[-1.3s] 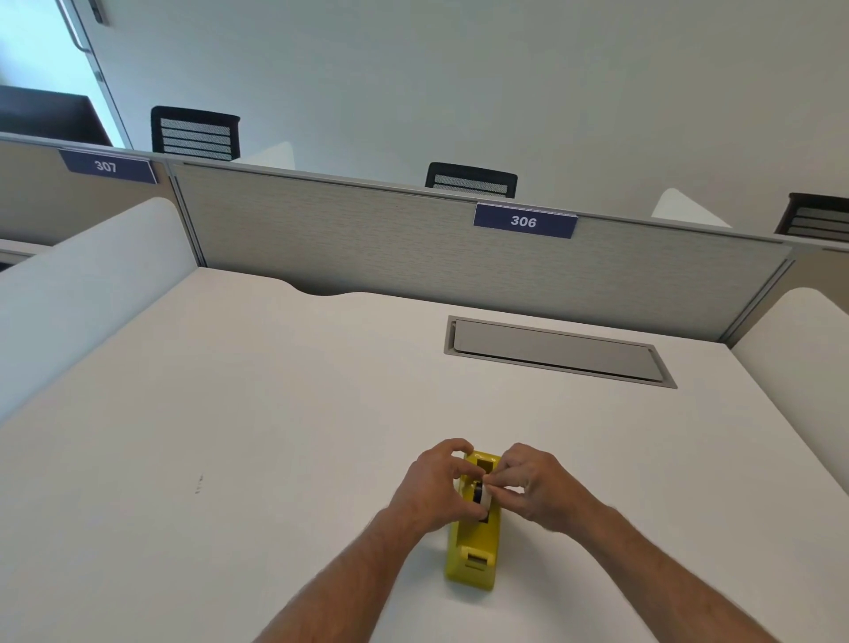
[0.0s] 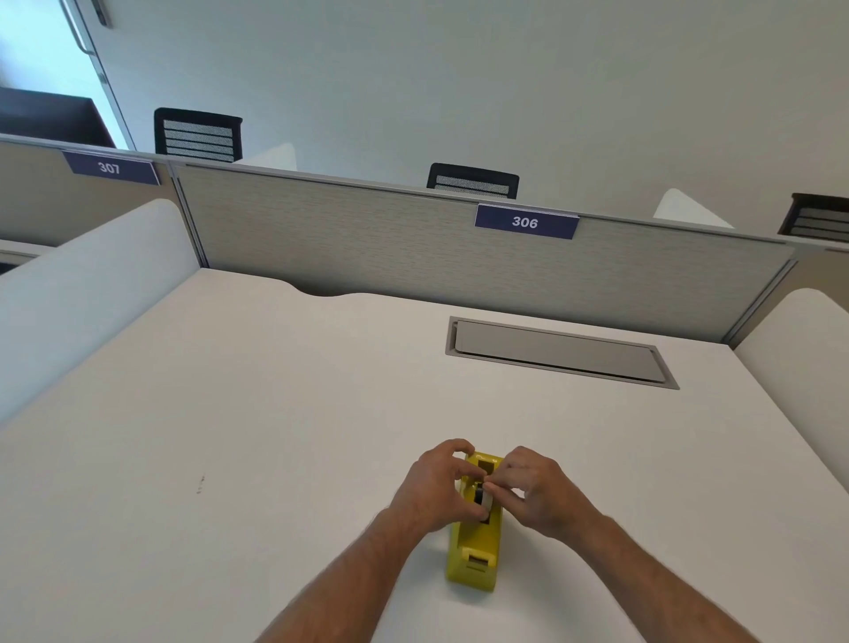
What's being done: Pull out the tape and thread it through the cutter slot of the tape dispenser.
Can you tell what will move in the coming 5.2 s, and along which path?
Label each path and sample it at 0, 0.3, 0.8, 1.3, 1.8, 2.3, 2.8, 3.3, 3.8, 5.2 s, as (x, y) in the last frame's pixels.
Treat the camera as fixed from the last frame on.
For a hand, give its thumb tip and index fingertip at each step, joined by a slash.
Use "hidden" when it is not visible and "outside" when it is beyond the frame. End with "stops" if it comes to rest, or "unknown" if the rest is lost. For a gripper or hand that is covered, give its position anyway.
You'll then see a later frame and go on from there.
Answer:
left hand: (494, 513)/(485, 475) (494, 513)/(486, 475) (495, 513)/(486, 477) (494, 513)/(485, 475) (494, 514)/(484, 475) (492, 514)/(485, 474) (493, 520)/(484, 460) (472, 534)/(475, 453) stops
right hand: (487, 488)/(484, 488) (486, 493)/(483, 487) (489, 492)/(486, 485) (484, 494)/(484, 488) (486, 495)/(482, 488) (486, 474)/(489, 474) (487, 477)/(494, 481) (484, 515)/(491, 519) (485, 552)/(494, 552) (485, 601)/(488, 578)

